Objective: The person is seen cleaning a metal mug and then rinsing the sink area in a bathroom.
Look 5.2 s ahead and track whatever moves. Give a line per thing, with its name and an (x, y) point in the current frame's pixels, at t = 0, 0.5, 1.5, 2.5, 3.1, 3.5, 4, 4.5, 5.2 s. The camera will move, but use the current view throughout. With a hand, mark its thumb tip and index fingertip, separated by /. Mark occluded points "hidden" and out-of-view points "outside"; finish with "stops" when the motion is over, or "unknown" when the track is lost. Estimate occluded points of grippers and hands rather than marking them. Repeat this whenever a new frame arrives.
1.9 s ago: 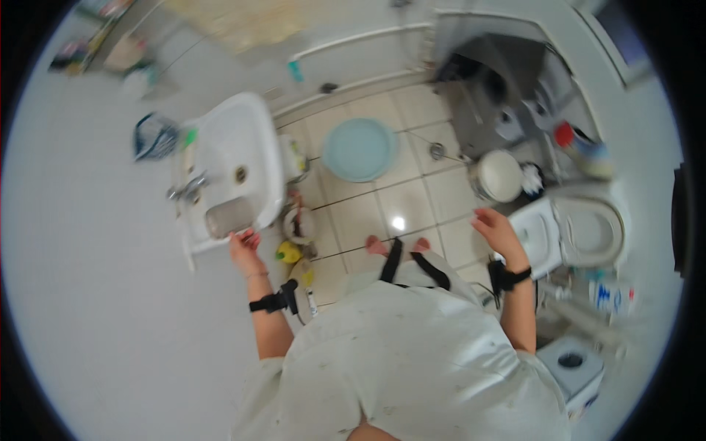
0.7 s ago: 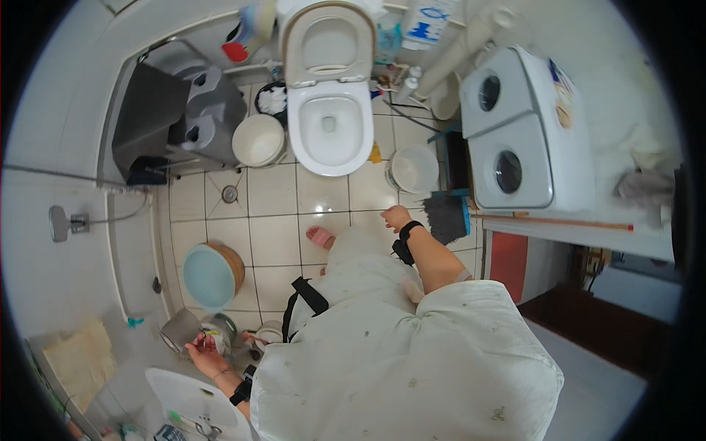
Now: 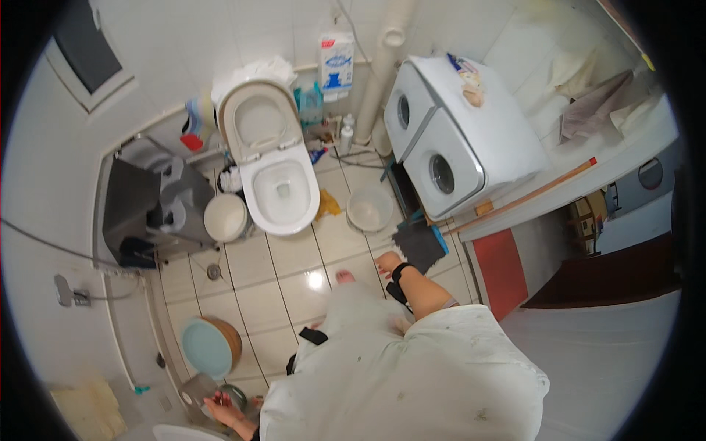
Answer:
translucent grey mug: (199, 390) (186, 347) (235, 385) (378, 408) (342, 422) (376, 404) (396, 372) (369, 369) (367, 311)
left hand: (203, 400)/(214, 399) (196, 362)/(205, 356) (229, 388)/(238, 390) (382, 407)/(387, 401) (350, 421)/(355, 415) (381, 398)/(384, 395) (398, 367)/(393, 363) (370, 362)/(367, 357) (362, 309)/(365, 302)
right hand: (374, 262)/(377, 268) (380, 247)/(384, 255) (382, 264)/(384, 268) (335, 217)/(339, 216) (274, 280)/(279, 277) (231, 332)/(233, 325) (216, 364)/(217, 359) (304, 395)/(303, 391) (304, 390)/(300, 387)

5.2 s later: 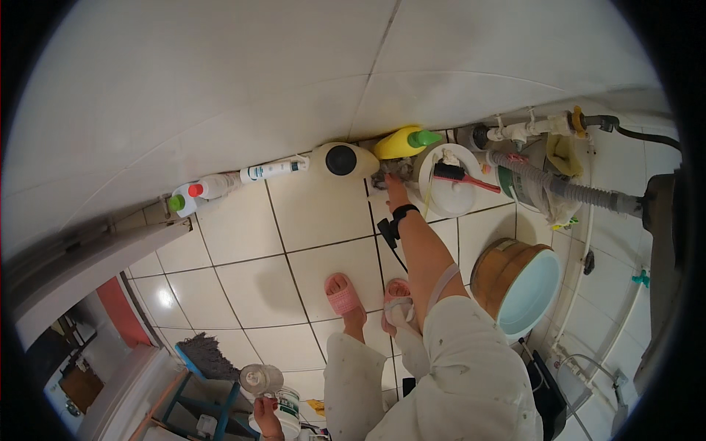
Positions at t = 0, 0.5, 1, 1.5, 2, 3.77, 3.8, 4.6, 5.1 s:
translucent grey mug: (260, 379) (260, 396) outside hidden hidden hidden hidden hidden hidden
grey cleaning rag: (394, 171) (415, 205) hidden hidden hidden hidden hidden hidden hidden
left hand: (267, 399)/(265, 393) (265, 421)/(271, 423) outside unknown
right hand: (386, 175)/(391, 173) (427, 236)/(411, 227) unknown

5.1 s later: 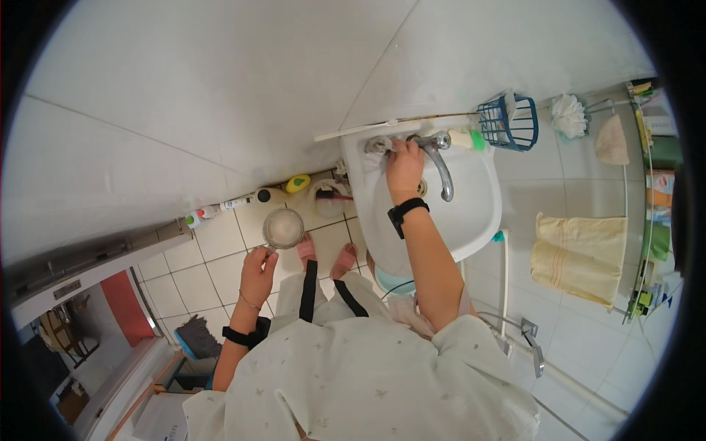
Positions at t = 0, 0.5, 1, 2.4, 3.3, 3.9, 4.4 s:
translucent grey mug: (284, 228) (282, 225) (299, 224) (308, 221) (303, 223) (353, 223) (369, 233)
grey cleaning rag: (381, 148) (407, 186) (388, 172) (448, 188) (452, 210) (422, 225) (404, 237)
left hand: (276, 256)/(271, 260) (275, 253)/(269, 256) (288, 251)/(281, 255) (298, 250)/(291, 252) (296, 254)/(289, 255) (339, 251)/(330, 252) (372, 256)/(362, 256)
right hand: (397, 154)/(396, 143) (422, 180)/(428, 177) (392, 181)/(392, 164) (455, 193)/(455, 176) (453, 212)/(455, 200) (424, 232)/(425, 217) (402, 255)/(401, 238)

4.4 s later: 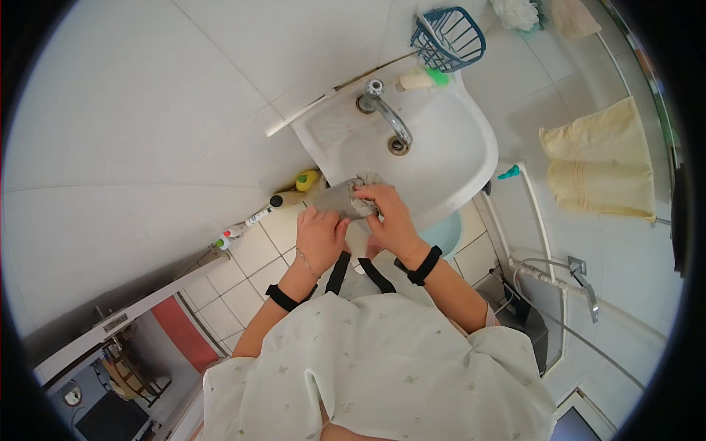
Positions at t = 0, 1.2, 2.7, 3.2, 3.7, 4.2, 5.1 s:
translucent grey mug: (336, 201) (344, 187) (365, 176) (387, 169) (390, 157) (387, 153) (380, 160)
grey cleaning rag: (367, 194) (376, 183) (433, 143) (399, 133) (397, 128) (399, 126) (405, 158)
left hand: (346, 222)/(336, 224) (340, 204)/(328, 209) (345, 171)/(344, 186) (382, 168)/(386, 178) (394, 162)/(391, 175) (393, 157)/(391, 168) (397, 170)/(393, 172)
right hand: (374, 212)/(361, 195) (379, 201)/(370, 191) (434, 133)/(432, 118) (382, 101)/(388, 93) (372, 96)/(383, 86) (385, 103)/(382, 82) (399, 161)/(404, 151)

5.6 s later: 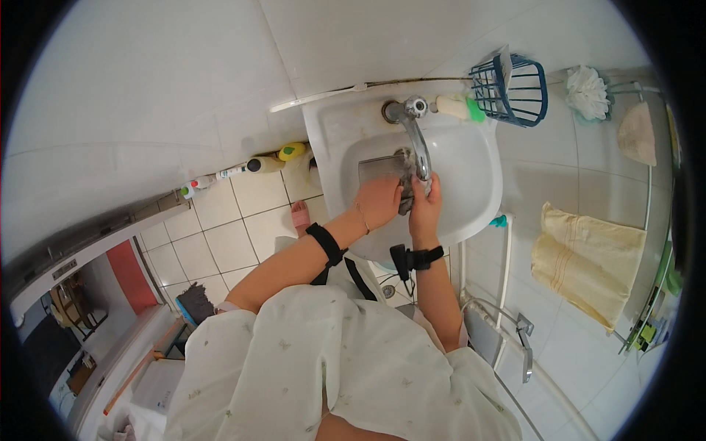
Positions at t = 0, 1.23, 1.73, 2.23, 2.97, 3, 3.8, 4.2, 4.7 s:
translucent grey mug: (381, 172) (383, 177) (385, 179) (384, 184) (384, 182) (384, 183) (396, 187) (387, 191) (373, 188)
grey cleaning rag: (407, 187) (410, 195) (412, 198) (412, 202) (436, 204) (439, 200) (436, 194) hidden hidden
left hand: (400, 191)/(394, 191) (401, 198)/(394, 198) (394, 190)/(384, 193) (401, 210)/(394, 205) (387, 192)/(378, 193) (386, 191)/(377, 193) (391, 192)/(380, 197) (362, 180)/(356, 194) (341, 178)/(338, 194)
right hand: (414, 181)/(416, 172) (411, 171)/(413, 169) (416, 192)/(422, 175) (412, 167)/(410, 174) (452, 190)/(456, 184) (459, 189)/(462, 183) (440, 170)/(440, 167) (409, 117)/(423, 96) (408, 104)/(430, 114)

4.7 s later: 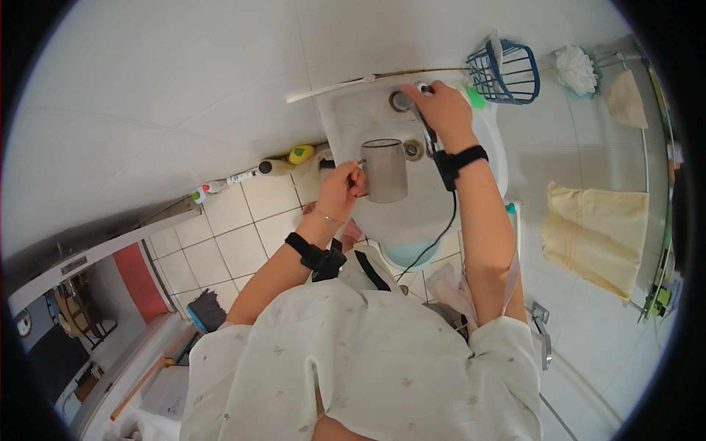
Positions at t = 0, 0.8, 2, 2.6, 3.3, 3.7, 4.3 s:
translucent grey mug: (384, 170) (364, 173) (371, 174) (376, 179) (323, 188) (300, 190) (289, 178)
grey cleaning rag: hidden (373, 222) (436, 180) (414, 186) (384, 195) (364, 150) (357, 122)
left hand: (353, 162)/(351, 178) (327, 165)/(326, 183) (331, 170)/(329, 191) (336, 178)/(334, 199) (284, 194)/(286, 213) (265, 197)/(267, 214) (253, 185)/(256, 202)
right hand: (410, 90)/(431, 99) (365, 235)/(374, 218) (449, 192)/(447, 183) (387, 218)/(386, 211) (382, 203)/(390, 200) (361, 143)/(371, 139) (359, 130)/(362, 117)

